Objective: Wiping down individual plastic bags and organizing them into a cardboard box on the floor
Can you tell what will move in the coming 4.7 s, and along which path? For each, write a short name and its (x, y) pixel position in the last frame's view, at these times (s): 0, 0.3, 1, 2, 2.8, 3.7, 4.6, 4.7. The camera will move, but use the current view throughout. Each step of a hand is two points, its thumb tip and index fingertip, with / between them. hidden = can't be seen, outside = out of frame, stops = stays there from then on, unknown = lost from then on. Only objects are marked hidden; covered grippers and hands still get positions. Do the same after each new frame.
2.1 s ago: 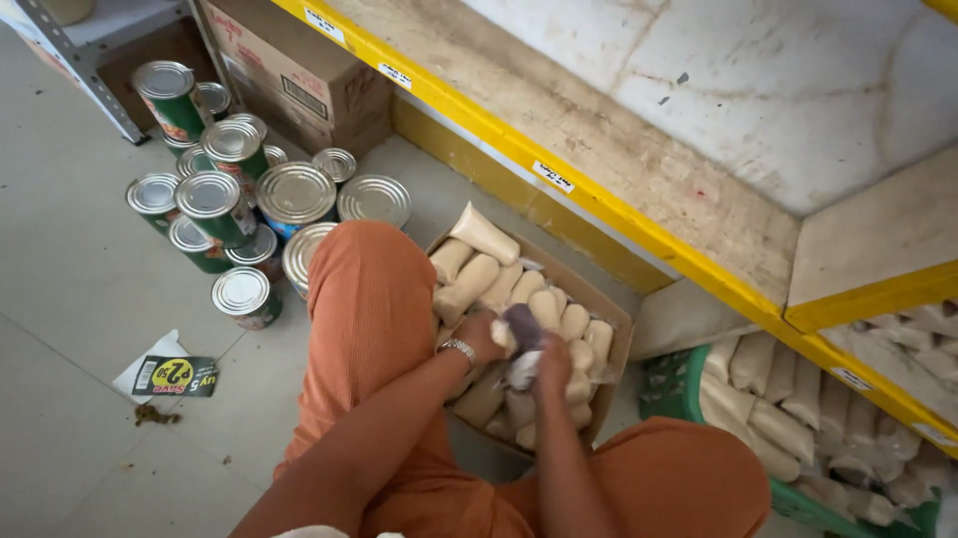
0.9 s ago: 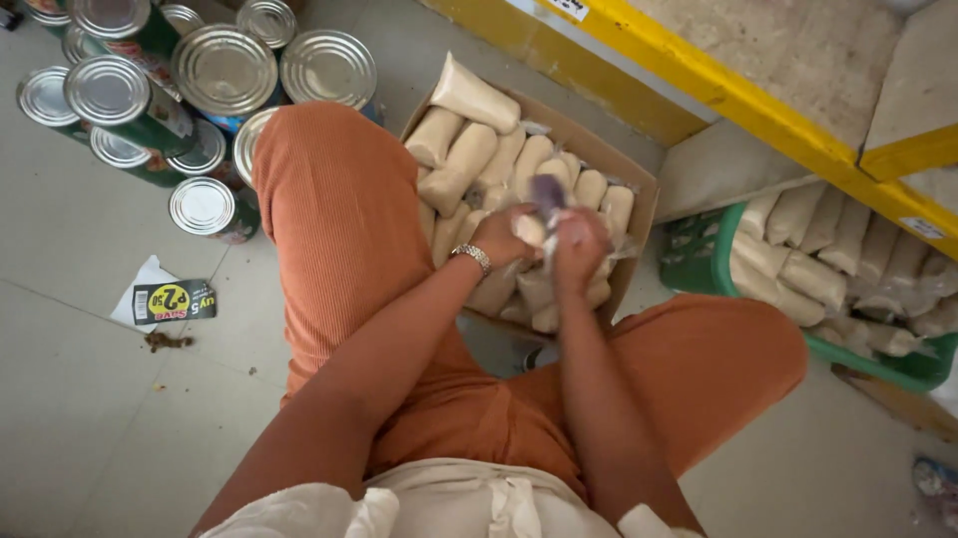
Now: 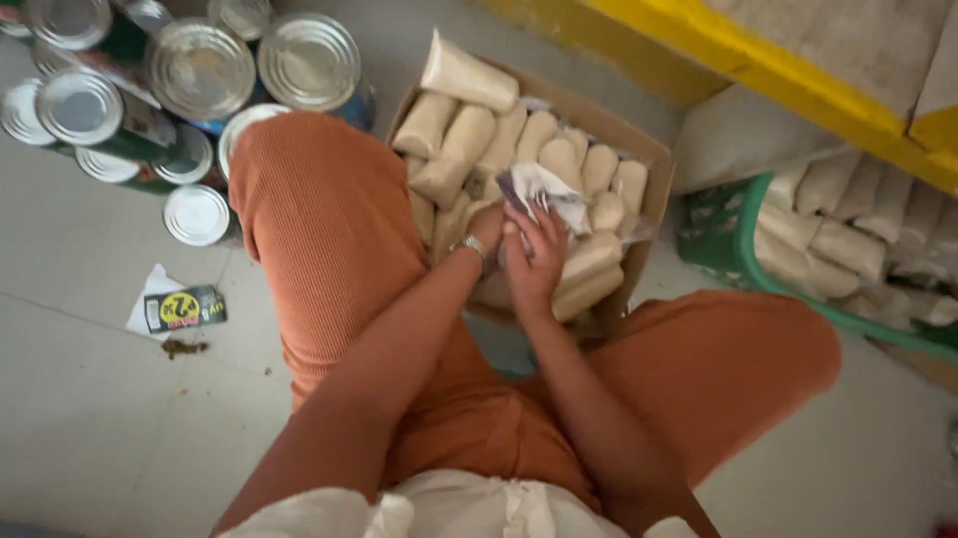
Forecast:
purple and white striped cloth: (539, 194) (604, 229) (548, 296) (522, 282) (595, 262) (534, 259) (505, 290) (491, 292)
plastic bag of light brown sugar: (556, 232) (567, 232) (540, 227) (496, 196) (548, 316) (500, 290) (503, 218) (482, 214)
left hand: (518, 219)/(518, 220) (556, 221)/(550, 224) (544, 222)/(518, 223) (513, 200)/(496, 212) (577, 270)/(553, 267) (512, 223)/(518, 235) (483, 199)/(483, 202) (459, 185)/(461, 194)
right hand: (513, 227)/(517, 212) (615, 193)/(612, 194) (556, 255)/(581, 252) (529, 263)/(545, 241) (606, 224)/(608, 213) (563, 234)/(527, 224) (520, 241)/(508, 248) (504, 253)/(491, 257)

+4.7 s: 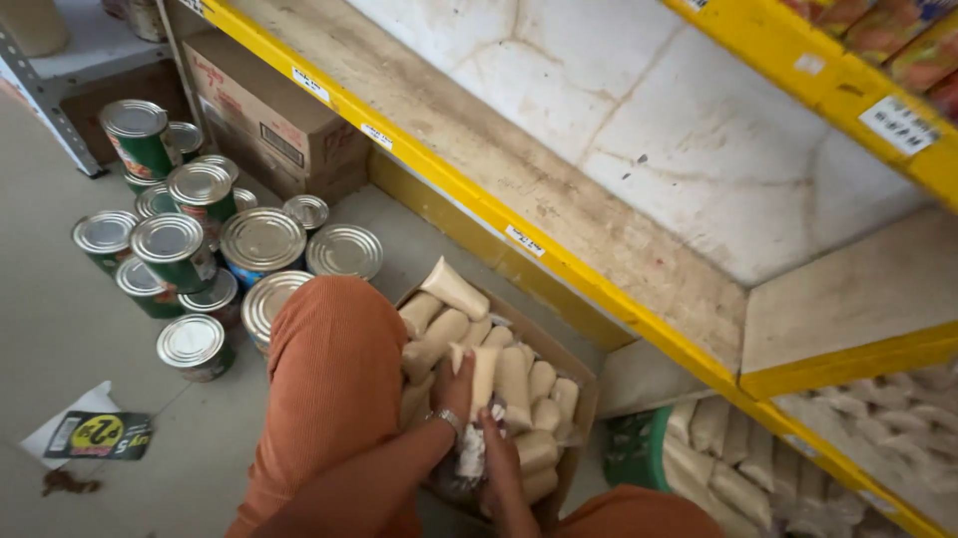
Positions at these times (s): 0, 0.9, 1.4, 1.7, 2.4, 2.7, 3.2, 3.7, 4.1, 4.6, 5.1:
purple and white striped cloth: (473, 448) (503, 459) (507, 399) (455, 437) (481, 462) (482, 460) (491, 455) (551, 403) (529, 381) (509, 365) (529, 411)
plastic bag of light brown sugar: (479, 381) (475, 410) (517, 399) (602, 428) outside outside outside stops
left hand: (468, 356)/(462, 367) (482, 375)/(500, 387) (477, 359)/(484, 370) (471, 387)/(481, 394) (475, 475)/(471, 430) (472, 475)/(472, 426) (486, 458)/(477, 436) (552, 353)/(556, 370) (494, 237)/(498, 240) (484, 254)/(493, 261) (483, 259)/(491, 267)
right hand: (491, 413)/(477, 420) (542, 417)/(531, 413) (523, 445)/(554, 407) (596, 451)/(608, 427) outside (733, 522)/outside (677, 521)/(684, 518) (542, 408)/(555, 366) (527, 369)/(559, 346) (505, 384)/(514, 359) (524, 413)/(545, 403)

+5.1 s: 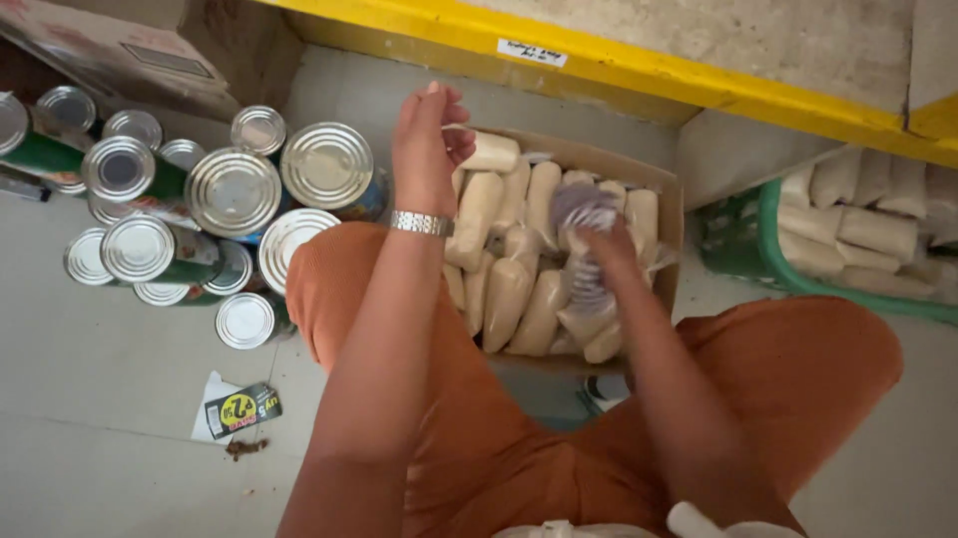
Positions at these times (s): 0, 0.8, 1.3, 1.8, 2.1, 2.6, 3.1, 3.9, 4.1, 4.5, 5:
purple and white striped cloth: (584, 232) (563, 219) (570, 197) (565, 238) (553, 291) (545, 232) (549, 213) (550, 227) (551, 234) (589, 264) (602, 244)
left hand: (432, 95)/(451, 99) (448, 85)/(470, 88) (459, 82)/(480, 90) (469, 101)/(488, 110) (473, 109)/(487, 120) (492, 106)/(504, 114) (509, 106)/(513, 117) (521, 128)/(516, 135) (521, 135)/(516, 139) (520, 145)/(514, 143) (532, 162)/(525, 161)
right hand: (580, 238)/(600, 211) (536, 237)/(543, 208) (540, 202)/(560, 170) (544, 284)/(536, 251) (568, 293)/(559, 258) (529, 249)/(547, 206) (536, 193)/(549, 173) (526, 274)/(531, 245) (547, 276)/(536, 258) (562, 296)/(598, 265) (611, 240)/(625, 235)

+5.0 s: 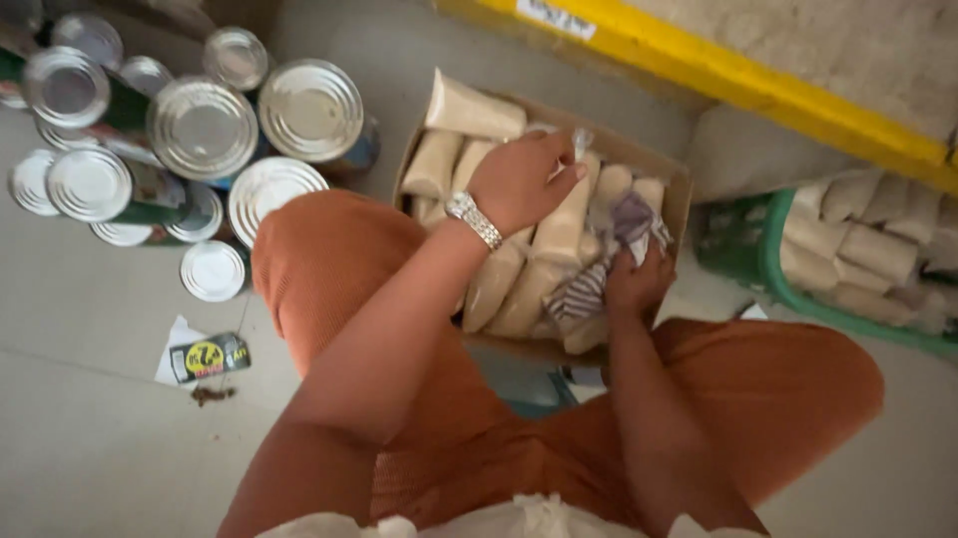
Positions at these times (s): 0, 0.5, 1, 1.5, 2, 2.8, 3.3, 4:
purple and white striped cloth: (617, 254) (618, 257) (646, 249) (604, 260) (583, 291) (718, 219) (611, 171) (599, 191)
left hand: (572, 175)/(563, 169) (571, 188)/(559, 180) (573, 187)/(559, 176) (572, 188)/(553, 175) (566, 190)/(546, 177) (565, 195)/(546, 176) (555, 204)/(533, 187) (553, 206)/(534, 189)
right hand: (626, 251)/(643, 249) (625, 253)/(655, 241) (662, 252)/(681, 243) (596, 277)/(627, 242) (575, 309)/(604, 271) (709, 203)/(736, 226) (613, 178)/(623, 166) (592, 191)/(610, 169)

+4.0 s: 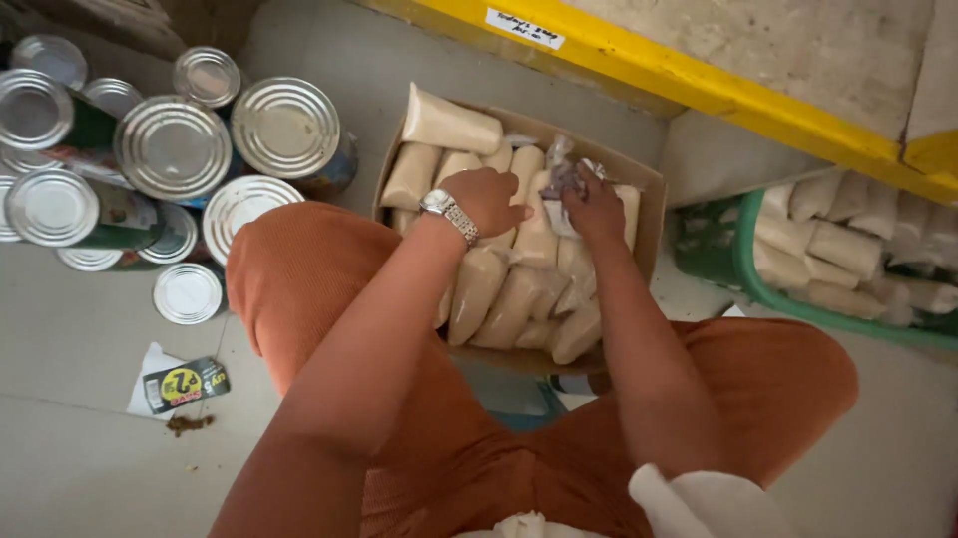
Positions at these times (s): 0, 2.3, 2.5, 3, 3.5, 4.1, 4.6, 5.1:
purple and white striped cloth: (569, 191) hidden hidden hidden (569, 308) (622, 262) (586, 289) (688, 354)
knotted plastic bag of light brown sugar: (474, 294) (588, 195) (628, 289) (569, 266) (541, 191) (544, 284) (558, 194) (583, 325)
left hand: (523, 208)/(505, 193) (642, 271)/(641, 249) (666, 288)/(678, 295) (636, 325)/(566, 248) (575, 234)/(526, 154) (574, 274)/(585, 266) (568, 237)/(545, 206) (599, 317)/(600, 320)

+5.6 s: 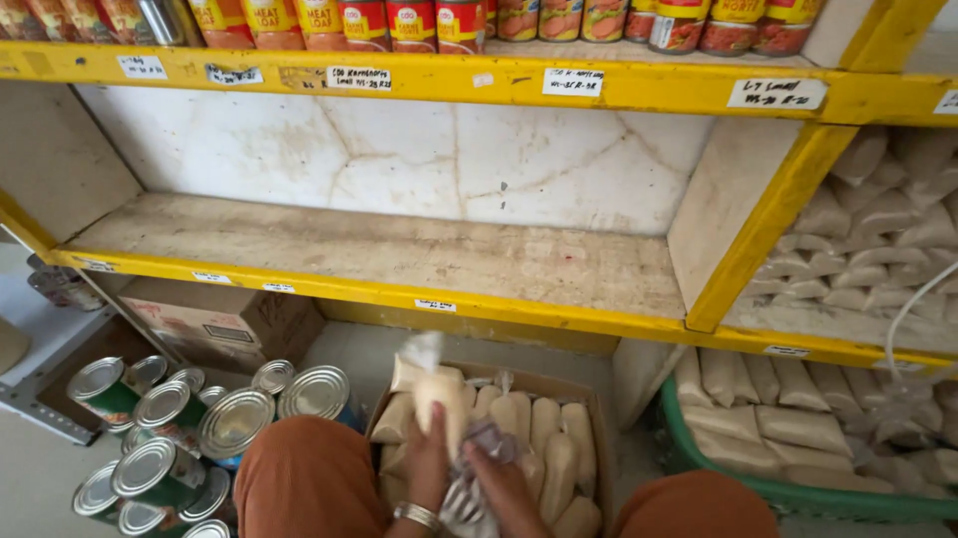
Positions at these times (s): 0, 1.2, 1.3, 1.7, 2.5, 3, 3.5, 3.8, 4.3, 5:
purple and white striped cloth: (479, 478) (512, 433) (481, 465) (478, 468) (500, 485) (478, 455) (465, 446) (503, 448) (483, 495) (481, 470)
knotted plastic bag of light brown sugar: (439, 407) (502, 486) (470, 413) (424, 410) (476, 460) (435, 416) (452, 411) (482, 489) (465, 419) (468, 424)
left hand: (439, 410)/(432, 414) (477, 461)/(494, 447) (448, 442)/(465, 443) (398, 417)/(429, 413) (471, 447)/(475, 456) (415, 397)/(420, 406) (452, 411)/(448, 405) (496, 436)/(488, 436) (452, 407)/(440, 400) (476, 461)/(470, 438)
right hand: (476, 449)/(468, 458) (505, 418)/(505, 412) (469, 449)/(473, 464) (476, 444)/(478, 437) (487, 429)/(490, 439) (462, 468)/(478, 442) (476, 486)/(470, 456) (494, 428)/(494, 422) (506, 445)/(503, 454) (480, 448)/(497, 420)

